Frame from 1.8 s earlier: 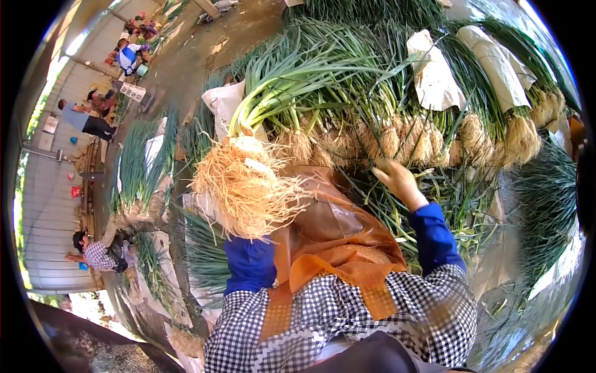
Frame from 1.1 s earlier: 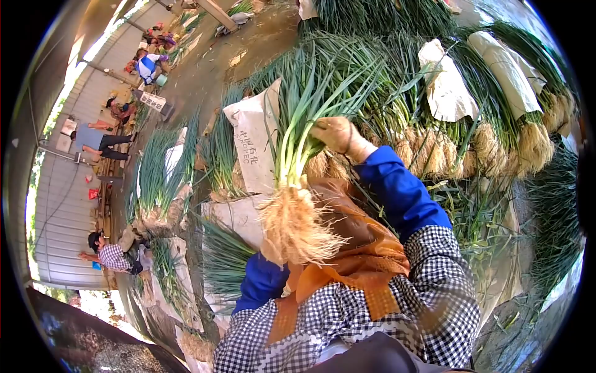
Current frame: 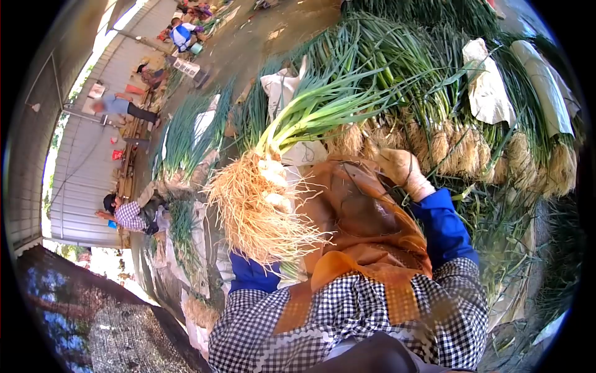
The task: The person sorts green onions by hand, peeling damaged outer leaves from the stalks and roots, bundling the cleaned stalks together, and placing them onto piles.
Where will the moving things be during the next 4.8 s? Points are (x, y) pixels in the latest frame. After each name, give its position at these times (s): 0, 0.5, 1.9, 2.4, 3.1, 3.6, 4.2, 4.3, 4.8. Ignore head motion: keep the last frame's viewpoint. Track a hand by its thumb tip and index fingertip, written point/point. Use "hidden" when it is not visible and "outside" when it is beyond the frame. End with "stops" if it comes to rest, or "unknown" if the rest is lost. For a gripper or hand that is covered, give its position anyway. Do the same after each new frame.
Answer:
thick bunch of green onions with roots: (275, 140) (271, 140) (216, 141) (158, 185) (255, 264) (255, 247) hidden hidden hidden
small bunch of green onions with roots: hidden hidden hidden hidden hidden hidden hidden (349, 98) (364, 117)
left hand: (241, 204)/(248, 188) (244, 209)/(250, 193) (206, 186)/(213, 172) (167, 215)/(172, 206) (290, 277)/(292, 275) (278, 250)/(273, 246) (326, 158)/(329, 150) (344, 157)/(347, 151) (386, 178)/(384, 178)
right hand: (374, 162)/(376, 156) (351, 129)/(349, 133) (424, 184)/(428, 174) (389, 174)/(392, 171) (396, 169)/(397, 160) (416, 179)/(418, 179) (347, 116)/(348, 115) (360, 128)/(356, 125) (372, 147)/(378, 150)

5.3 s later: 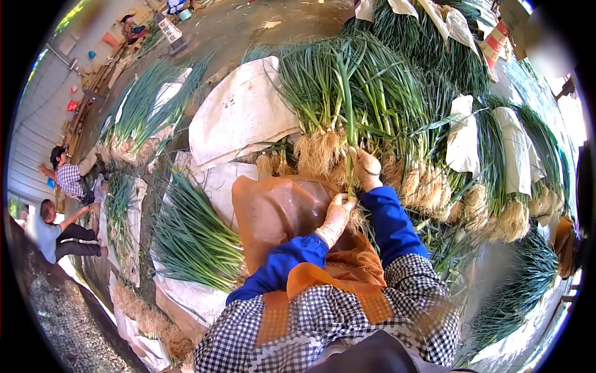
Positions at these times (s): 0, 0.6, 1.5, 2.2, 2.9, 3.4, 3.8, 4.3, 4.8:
small bunch of green onions with roots: (351, 135) (349, 143) (347, 142) (350, 148) (339, 121) (318, 129) (321, 137) (333, 151) (332, 152)
left hand: (355, 200)/(353, 198) (353, 194)/(359, 188) (339, 190)/(344, 184) (350, 199)/(335, 179) (331, 167)/(343, 171) (331, 161)/(338, 164) (346, 177)/(353, 176) (367, 203)/(365, 191) (362, 193)/(361, 187)
right hand: (350, 151)/(354, 155) (390, 194)/(389, 200) (386, 213)/(391, 213) (366, 194)/(363, 178) (351, 179)/(351, 174) (380, 133)/(392, 122) (382, 153)/(388, 144) (369, 150)/(374, 149) (369, 186)/(373, 191)

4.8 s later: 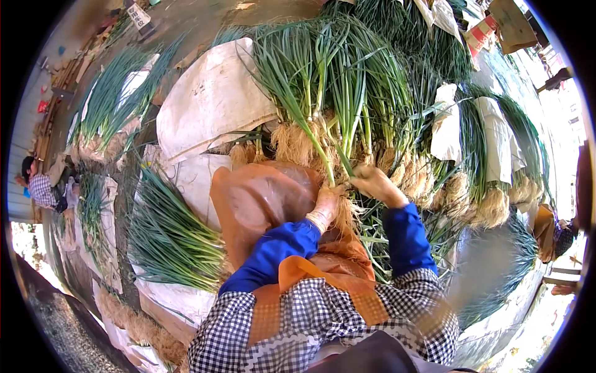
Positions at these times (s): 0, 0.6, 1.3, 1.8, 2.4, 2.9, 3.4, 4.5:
small bunch of green onions with roots: (314, 142) (306, 142) (310, 151) (309, 149) (337, 153) (342, 159) (341, 155) (348, 162)
left hand: (346, 185)/(344, 178) (339, 178)/(346, 178) (354, 182)/(360, 192) (356, 182)/(364, 174) (358, 192)/(361, 190) (365, 193)/(372, 193) (358, 195)/(363, 193) (374, 211)/(375, 209)
right hand: (356, 180)/(360, 185) (355, 150)/(357, 150) (420, 147)/(425, 140) (409, 133)/(405, 138) (364, 170)/(366, 170) (400, 180)/(389, 186) (432, 265)/(434, 270) (382, 195)/(377, 197)

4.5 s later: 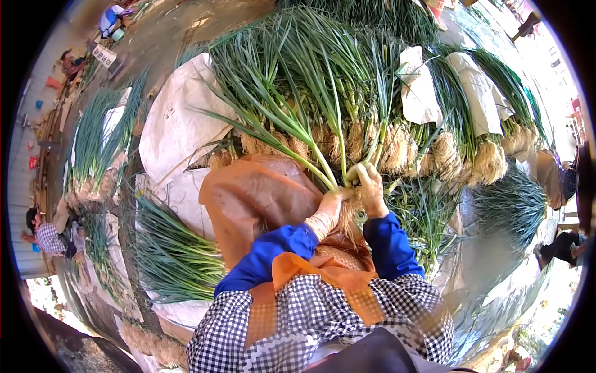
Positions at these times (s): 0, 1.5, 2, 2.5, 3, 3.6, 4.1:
small bunch of green onions with roots: (315, 147) (320, 146) (318, 144) (319, 144) (316, 144) (318, 143) (267, 130)
left hand: (353, 191)/(354, 188) (348, 191)/(349, 189) (341, 187)/(346, 185) (343, 184)/(347, 182) (344, 188)/(344, 181) (346, 186)/(351, 185) (270, 178)/(284, 172)
right hand: (356, 172)/(352, 176) (370, 197)/(374, 207) (354, 160)/(346, 167) (387, 191)/(393, 183) (369, 202)/(374, 195) (367, 176)/(359, 173) (372, 186)/(374, 182)

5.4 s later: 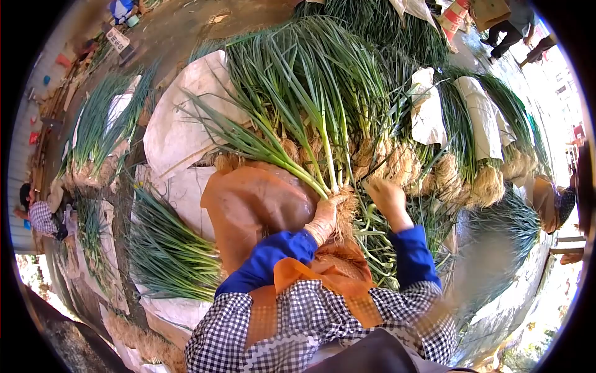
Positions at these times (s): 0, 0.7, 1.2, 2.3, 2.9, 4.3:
left hand: (345, 196)/(348, 192) (341, 194)/(345, 189) (337, 194)/(337, 191) (322, 191)/(332, 191) (316, 192)/(327, 192) (327, 188)/(334, 185)
right hand: (364, 187)/(375, 190) (402, 223)/(405, 224) (345, 198)/(356, 206) (331, 139)/(320, 143) (316, 202)/(315, 206) (397, 207)/(396, 209)

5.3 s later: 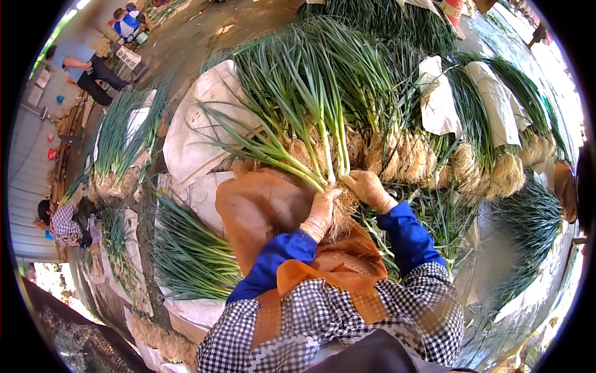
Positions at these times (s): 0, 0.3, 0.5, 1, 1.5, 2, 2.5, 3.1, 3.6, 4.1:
small bunch of green onions with roots: (311, 145) (309, 142) (312, 142) (312, 144) (301, 142) (302, 146) (258, 126) (96, 160) (140, 238) (189, 249)
left hand: (338, 189)/(342, 184) (333, 183)/(339, 179) (337, 185)/(344, 181) (340, 179)/(342, 178) (322, 167)/(326, 165) (335, 181)/(341, 175) (233, 151)/(249, 146) (42, 181)/(51, 162) (164, 228)/(167, 222) (233, 251)/(228, 251)
right hand: (343, 183)/(347, 180) (358, 243)/(357, 240) (368, 175)/(363, 178) (347, 186)/(357, 191) (377, 167)/(371, 171) (341, 174)/(336, 163) (400, 196)/(398, 208) (294, 162)/(291, 156) (329, 164)/(322, 162) (289, 141)/(300, 133)

